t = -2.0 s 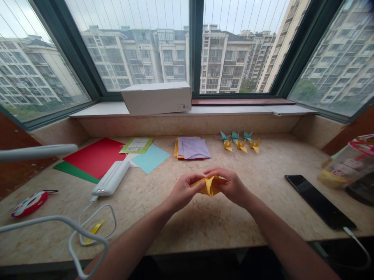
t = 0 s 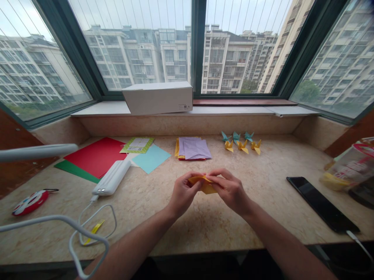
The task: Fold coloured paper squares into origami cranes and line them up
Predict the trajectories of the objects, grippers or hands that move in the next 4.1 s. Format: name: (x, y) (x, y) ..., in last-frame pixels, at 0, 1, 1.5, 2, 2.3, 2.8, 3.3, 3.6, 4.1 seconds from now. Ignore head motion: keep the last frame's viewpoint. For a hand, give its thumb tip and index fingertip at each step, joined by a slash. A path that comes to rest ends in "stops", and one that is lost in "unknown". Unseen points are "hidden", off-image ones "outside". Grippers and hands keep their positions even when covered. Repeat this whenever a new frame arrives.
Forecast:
yellow origami paper: (205, 184) (205, 177) (212, 176) (212, 174) (208, 169) (212, 174) (213, 172) (215, 176) (218, 165)
left hand: (206, 181)/(205, 178) (193, 173)/(200, 167) (201, 176)/(204, 172) (202, 178)/(203, 179) (198, 173)/(198, 173) (204, 176)/(201, 176) (202, 176)/(202, 173) (205, 176)/(205, 173) (216, 164)/(210, 164)
right hand: (213, 182)/(204, 177) (214, 178)/(209, 172) (218, 174)/(215, 165) (220, 168)/(216, 166) (265, 172)/(262, 165) (305, 193)/(313, 183) (306, 193)/(315, 182) (285, 187)/(288, 173) (218, 169)/(214, 169)

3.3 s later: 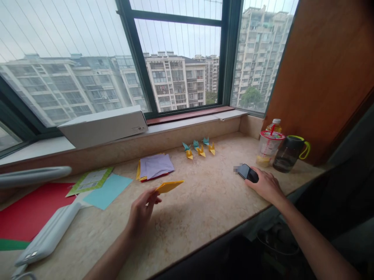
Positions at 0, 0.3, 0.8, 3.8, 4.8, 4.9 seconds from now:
yellow origami paper: (169, 187) (172, 190) (171, 179) hidden (165, 184) (167, 186)
left hand: (157, 194)/(159, 192) (160, 194)/(163, 191) (167, 179)/(164, 181) unknown
right hand: (248, 179)/(252, 168) (228, 180)/(229, 167) (171, 183)/(170, 183) (276, 166)/(264, 167) (268, 166)/(259, 169) (270, 165)/(261, 167)

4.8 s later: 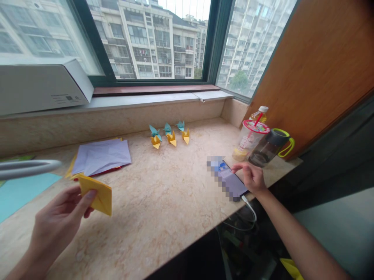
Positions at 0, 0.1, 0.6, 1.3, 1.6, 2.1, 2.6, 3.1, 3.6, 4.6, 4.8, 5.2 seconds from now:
yellow origami paper: (97, 194) (101, 197) (102, 205) (83, 196) (87, 197) (69, 203) (57, 211) (57, 207) (52, 208) (63, 212) (63, 212) (60, 208)
left hand: (98, 191)/(93, 187) (102, 195)/(97, 187) (95, 201)/(101, 192) (80, 199)/(88, 194) (78, 205)/(92, 192) (66, 204)/(91, 191) (51, 206)/(79, 193) (56, 203)/(76, 191) (54, 204)/(73, 192) (64, 206)/(84, 195) (59, 210)/(85, 197) (66, 215)/(83, 193)
right hand: (243, 167)/(233, 168) (246, 165)/(235, 166) (128, 192)/(128, 189) (91, 192)/(96, 184) (98, 189)/(99, 187) (93, 197)/(80, 195) (86, 210)/(61, 207) (84, 211)/(63, 207) (84, 211)/(59, 212) (79, 210)/(78, 209) (81, 208)/(81, 206) (87, 201)/(81, 200)

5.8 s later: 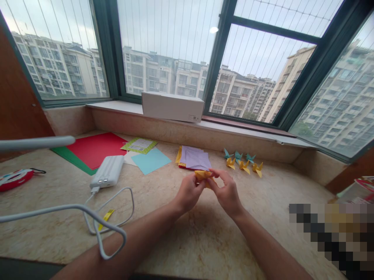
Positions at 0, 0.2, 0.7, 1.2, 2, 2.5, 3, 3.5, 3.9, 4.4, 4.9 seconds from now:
yellow origami paper: (203, 177) (203, 176) (203, 175) (203, 172) (208, 182) (206, 168) (209, 175) (202, 171) (200, 170) (202, 171) (197, 170)
left hand: (209, 181)/(212, 176) (210, 182)/(215, 178) (209, 181)/(213, 178) (207, 179)/(201, 161) (208, 181)/(211, 183) (206, 171)/(205, 171) (214, 182)/(212, 176) (210, 177)/(207, 170) (209, 176)/(207, 170) (213, 180)/(213, 173) (209, 175)/(209, 174)
right hand: (208, 179)/(208, 172) (209, 179)/(210, 172) (208, 182)/(205, 181) (212, 180)/(206, 172) (211, 178)/(209, 177) (218, 172)/(218, 163) (214, 175)/(213, 175) (208, 184)/(207, 172) (211, 182)/(207, 174) (212, 178)/(211, 177) (207, 182)/(204, 175)

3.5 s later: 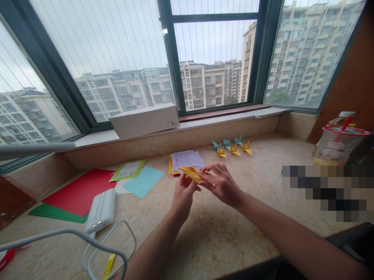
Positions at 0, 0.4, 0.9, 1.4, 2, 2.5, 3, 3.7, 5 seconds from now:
yellow origami paper: (192, 174) (188, 174) (191, 175) (187, 175) (192, 174) (193, 174) (197, 177) (202, 180) (202, 176)
left hand: (200, 178)/(197, 172) (198, 177)/(196, 172) (203, 180)/(202, 172) (199, 176)/(200, 174) (203, 178)/(203, 176) (202, 178)/(202, 176) (202, 178)/(203, 176) (203, 178)/(204, 176) (201, 179)/(202, 179)
right hand: (201, 184)/(197, 174) (203, 182)/(195, 176) (203, 177)/(202, 177) (200, 183)/(195, 177) (204, 179)/(199, 179) (205, 178)/(200, 176) (203, 175)/(202, 167) (202, 175)/(202, 174) (207, 173)/(206, 174)

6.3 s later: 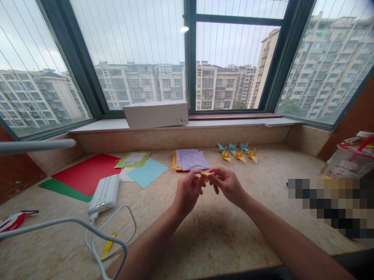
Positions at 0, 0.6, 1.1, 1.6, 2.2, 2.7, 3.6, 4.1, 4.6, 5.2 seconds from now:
yellow origami paper: (205, 176) (205, 168) (206, 170) (202, 171) (203, 167) (205, 169) stops
left hand: (206, 177)/(205, 174) (206, 177)/(206, 179) (206, 175)/(205, 171) (202, 171)/(197, 168) (207, 176)/(203, 171) (204, 173)/(204, 171) (205, 174)/(203, 168) (204, 175)/(205, 175) (207, 176)/(201, 167) (207, 175)/(205, 172)
right hand: (208, 176)/(206, 175) (207, 178)/(210, 176) (207, 174)/(207, 174) (207, 177)/(204, 171) (206, 177)/(204, 171) (209, 175)/(207, 171) (208, 174)/(210, 171) (211, 173)/(209, 173) (209, 175)/(211, 166) (209, 175)/(209, 165)

